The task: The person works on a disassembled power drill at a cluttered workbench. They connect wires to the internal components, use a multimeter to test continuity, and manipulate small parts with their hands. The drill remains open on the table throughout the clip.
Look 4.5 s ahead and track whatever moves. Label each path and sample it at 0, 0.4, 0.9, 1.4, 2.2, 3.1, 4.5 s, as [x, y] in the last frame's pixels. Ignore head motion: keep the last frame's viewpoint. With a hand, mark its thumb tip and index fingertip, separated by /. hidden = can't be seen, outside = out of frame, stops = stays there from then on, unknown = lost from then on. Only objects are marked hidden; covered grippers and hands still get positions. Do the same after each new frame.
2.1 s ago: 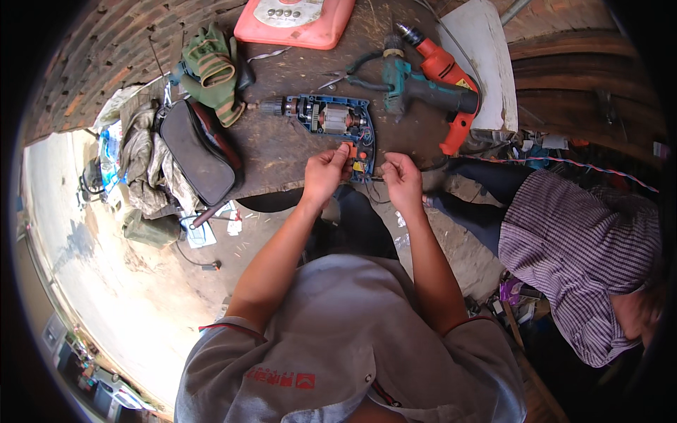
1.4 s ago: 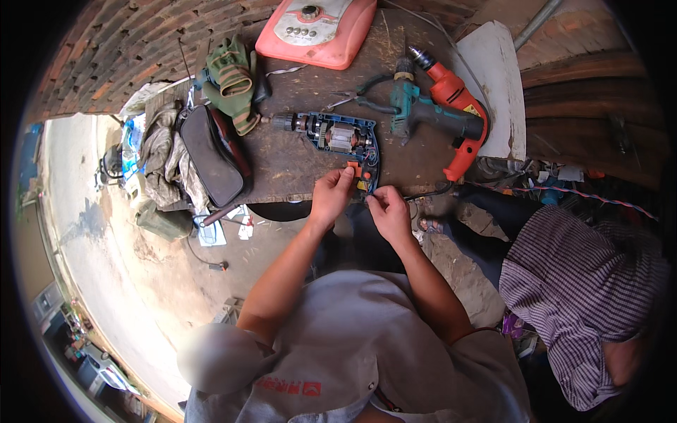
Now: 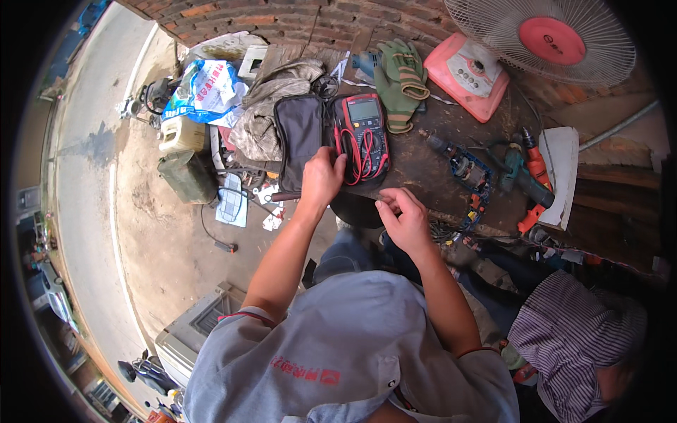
red test probe with lead: [341, 146] [346, 142] [328, 149] [367, 199] [421, 238] [479, 290] [588, 341]
black test probe with lead: hidden hidden hidden [377, 221] [430, 252] [569, 300] [583, 343]
left hand: [342, 158]/[331, 153] [353, 156]/[337, 147] [333, 161]/[335, 155] [371, 225]/[371, 195] [414, 257]/[418, 246] [474, 312]/[475, 290] [400, 258]/[407, 253]
right hand: [381, 204]/[385, 195] [387, 213]/[391, 209] [416, 236]/[418, 232] [423, 258]/[423, 247] [450, 244]/[441, 238] [580, 311]/[578, 291] [594, 363]/[592, 359]

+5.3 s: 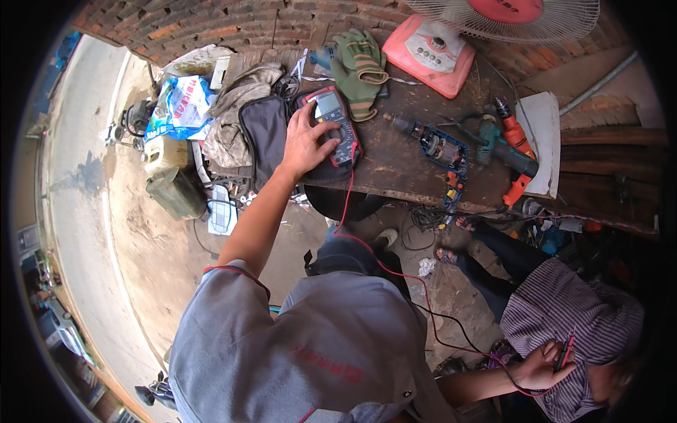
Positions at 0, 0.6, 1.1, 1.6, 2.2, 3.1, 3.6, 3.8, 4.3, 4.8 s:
red test probe with lead: [566, 353] [569, 343] [539, 265] [495, 211] [481, 213] [470, 207] stops
black test probe with lead: [560, 355] [562, 347] [526, 275] [493, 225] [478, 231] [463, 227] [465, 227] [471, 228] stops
left hand: [335, 142]/[335, 125] [343, 138]/[330, 134] [403, 192]/[401, 178] [437, 175]/[436, 166] [436, 172]/[436, 165] [438, 176]/[441, 169] [438, 178]/[442, 172] [442, 181]/[446, 176] [448, 187]/[453, 178] [444, 184]/[453, 184]
right hand: [573, 366]/[568, 356] [576, 362]/[575, 343] [543, 283]/[542, 268] [492, 205]/[491, 203] [481, 217]/[481, 209] [466, 205]/[472, 201] [465, 203]/[470, 198] [468, 205]/[473, 200] stops

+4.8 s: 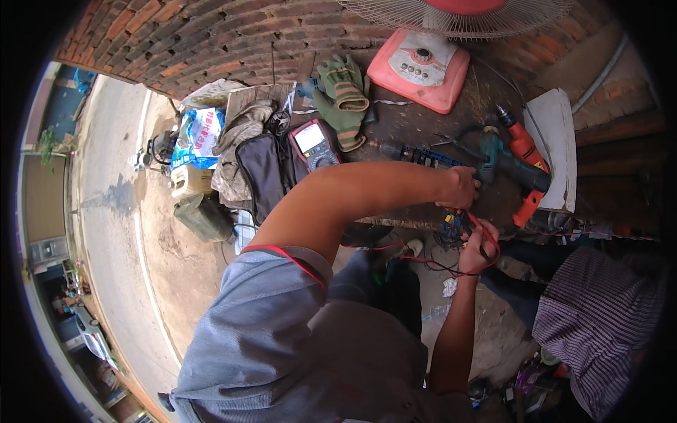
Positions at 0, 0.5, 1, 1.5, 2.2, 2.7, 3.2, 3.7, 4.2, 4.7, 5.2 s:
red test probe with lead: [478, 224] [480, 225] [479, 225] [478, 224] [476, 224] [478, 224] [551, 227] [363, 173] [292, 198] stops
black test probe with lead: [479, 249] [482, 250] [483, 249] [482, 249] [475, 246] [478, 246] [543, 241] [355, 228] [284, 192] stops
left hand: [446, 207]/[457, 206] [445, 206]/[458, 208] [446, 206]/[457, 207] [447, 206]/[458, 208] [436, 201]/[455, 203] [442, 205]/[460, 202] [416, 308]/[416, 300] [232, 33]/[236, 28] [272, 164]/[266, 139] [410, 216]/[413, 197] [434, 210]/[439, 195]
right hand: [477, 228]/[480, 221] [480, 230]/[483, 224] [481, 229]/[483, 223] [479, 229]/[483, 222] [472, 225]/[476, 218] [474, 223]/[476, 217] [572, 246]/[553, 224] [340, 180]/[349, 197] [376, 231]/[393, 209] [499, 224]/[503, 217] [494, 199]/[495, 196]

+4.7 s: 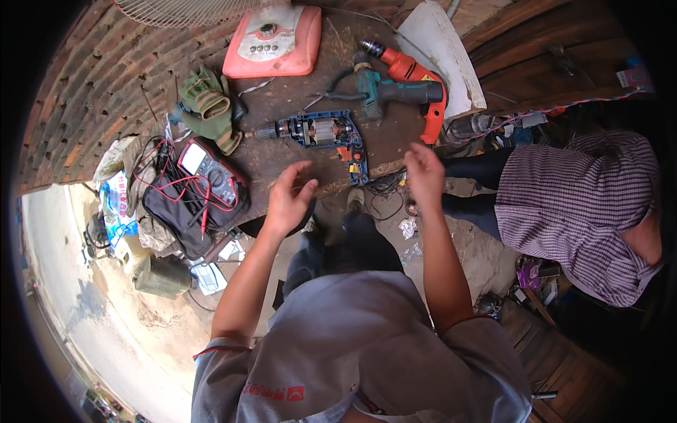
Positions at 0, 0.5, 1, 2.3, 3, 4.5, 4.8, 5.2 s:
small screwdriver: [380, 121] [380, 121] [377, 117] [407, 153] [382, 163] [442, 176] [422, 158] [381, 164]
left hand: [314, 185]/[309, 165] [339, 167]/[337, 151] [340, 164]/[339, 150] [360, 168]/[347, 148] stops
right hand: [409, 151]/[411, 143] [394, 130]/[395, 127] [366, 126]/[385, 116] [399, 153]/[404, 148] [378, 164]/[384, 161] [429, 182]/[439, 193] [427, 156]/[436, 168] [378, 161]/[392, 174]

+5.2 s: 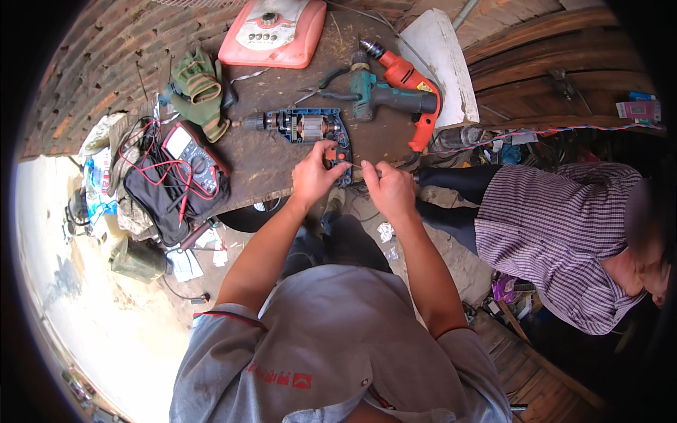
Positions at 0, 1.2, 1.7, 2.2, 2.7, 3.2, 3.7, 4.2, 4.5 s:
small screwdriver: [367, 167] [359, 164] [359, 163] [360, 163] [357, 162] [355, 160] [355, 159] [363, 163] [372, 159]
right hand: [365, 163]/[377, 178] [361, 158]/[376, 173] [359, 159]/[376, 174] [364, 160]/[379, 170] [357, 163]/[368, 162] [359, 158]/[360, 146] [360, 165]/[361, 150] [364, 163]/[367, 148] [371, 159]/[376, 147]

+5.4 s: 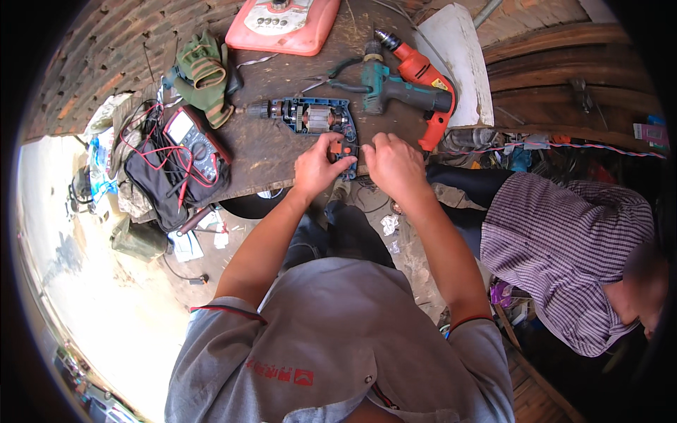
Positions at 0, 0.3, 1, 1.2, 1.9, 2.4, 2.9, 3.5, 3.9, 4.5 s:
small screwdriver: [365, 149] [366, 150] [365, 147] [362, 145] [358, 142] [357, 147] [361, 140] [340, 162] [344, 159] [349, 145]
left hand: [354, 160]/[337, 138] [354, 160]/[338, 138] [354, 159]/[339, 138] [355, 159]/[339, 138] [338, 148]/[336, 136] [333, 145]/[333, 133] [327, 141]/[327, 132] [317, 141]/[318, 133] [319, 141]/[320, 134] [323, 142]/[324, 134]
right hand: [369, 149]/[379, 150] [370, 148]/[380, 152] [371, 147]/[376, 141] [370, 145]/[372, 136] [365, 148]/[369, 133] [368, 145]/[371, 136] [366, 139]/[375, 134] [338, 164]/[342, 166] [340, 161]/[346, 164] [348, 146]/[349, 142]

